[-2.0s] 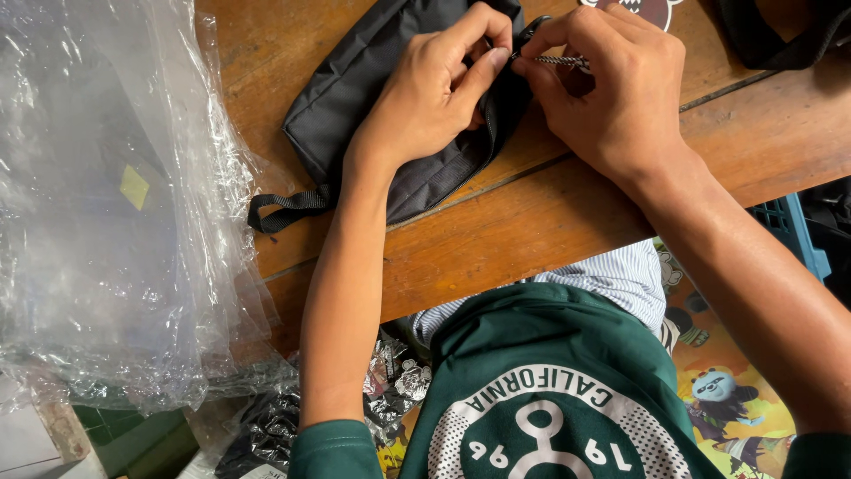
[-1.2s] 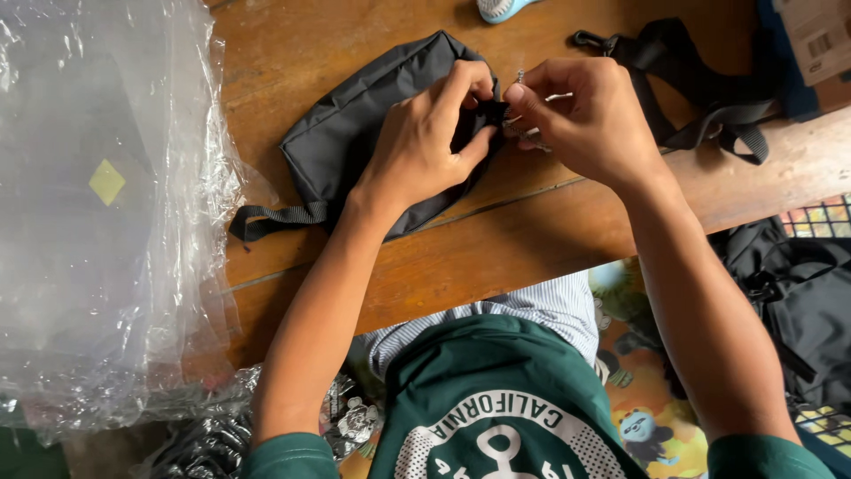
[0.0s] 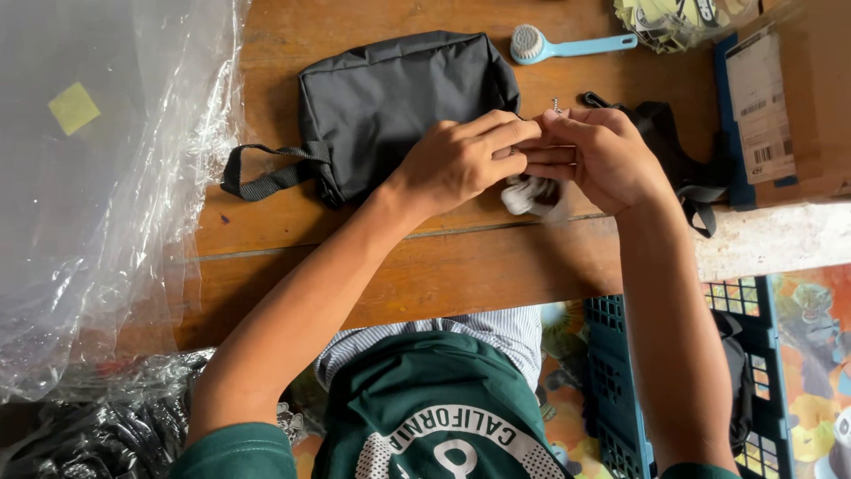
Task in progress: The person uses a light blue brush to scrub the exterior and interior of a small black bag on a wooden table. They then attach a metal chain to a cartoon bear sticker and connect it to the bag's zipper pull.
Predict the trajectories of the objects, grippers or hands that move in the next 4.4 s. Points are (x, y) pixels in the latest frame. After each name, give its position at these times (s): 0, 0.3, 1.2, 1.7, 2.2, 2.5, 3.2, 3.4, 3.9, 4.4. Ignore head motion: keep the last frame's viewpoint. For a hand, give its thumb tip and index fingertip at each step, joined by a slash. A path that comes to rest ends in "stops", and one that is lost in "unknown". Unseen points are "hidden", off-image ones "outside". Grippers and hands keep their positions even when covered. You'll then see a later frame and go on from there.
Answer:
cartoon bear tag with metal chain: (535, 194) (507, 217) (486, 74) (484, 79) (500, 93) (526, 128) (527, 124) (528, 137) (525, 141) (525, 149)
left hand: (519, 141)/(503, 167) (515, 158)/(496, 170) (505, 108)/(522, 112) (499, 115)/(500, 123) (508, 138)/(500, 131) (506, 129)/(501, 127) (503, 123)/(501, 125) (506, 122)/(510, 121) (499, 117)/(503, 123) (507, 119)/(504, 123)
right hand: (543, 114)/(529, 137) (539, 121)/(536, 138) (525, 122)/(510, 106) (511, 112)/(504, 120) (517, 118)/(511, 131) (518, 116)/(517, 114) (518, 126)/(515, 122) (521, 122)/(517, 110) (534, 124)/(516, 129) (522, 136)/(517, 144)

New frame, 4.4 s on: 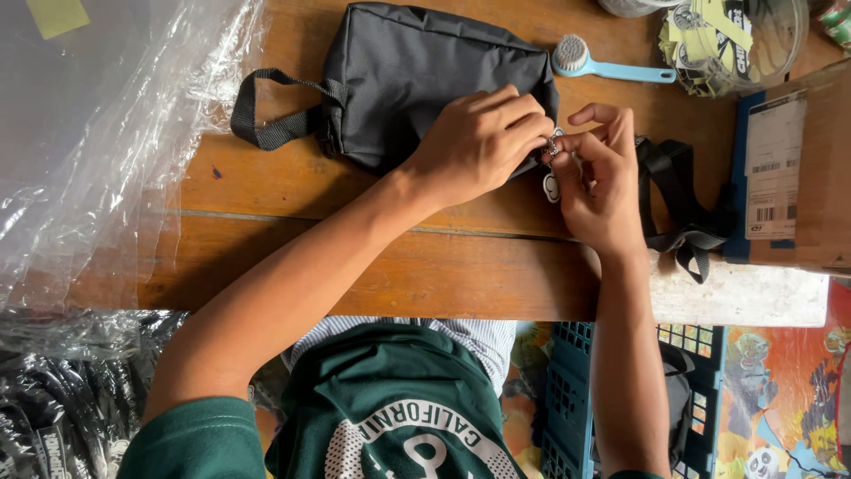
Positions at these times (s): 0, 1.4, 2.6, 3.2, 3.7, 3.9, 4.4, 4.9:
cartoon bear tag with metal chain: (566, 166) (594, 169) (564, 131) stops
black strap with clips: (679, 204) (679, 204) (719, 199) (715, 220) (715, 221) (699, 209) (654, 203) (636, 197)
left hand: (546, 130)/(543, 133) (522, 137)/(520, 134) (530, 160)/(569, 106) (541, 134)/(546, 128) (540, 143)/(540, 135) (540, 132)/(545, 124) (535, 130)/(540, 123) (538, 122)/(530, 124)
right hand: (556, 150)/(548, 157) (556, 158)/(571, 161) (652, 151)/(692, 123) (614, 154)/(639, 136) (603, 159)/(621, 143) (578, 159)/(595, 144) (547, 153)/(563, 138) (540, 134)/(552, 139)

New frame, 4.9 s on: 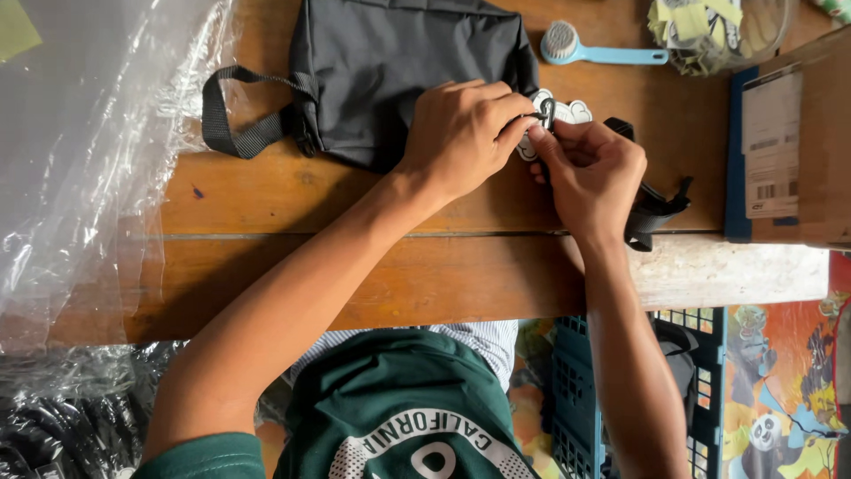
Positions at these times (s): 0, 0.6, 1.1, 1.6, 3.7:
small black zippered bag: (406, 80) (404, 86) (405, 87) (397, 102) hidden
black strap with clips: (638, 189) (630, 189) (627, 191) (628, 195) (621, 183)
left hand: (531, 116)/(523, 119) (530, 111)/(512, 125) (528, 110)/(517, 117) (522, 111)/(503, 127) unknown

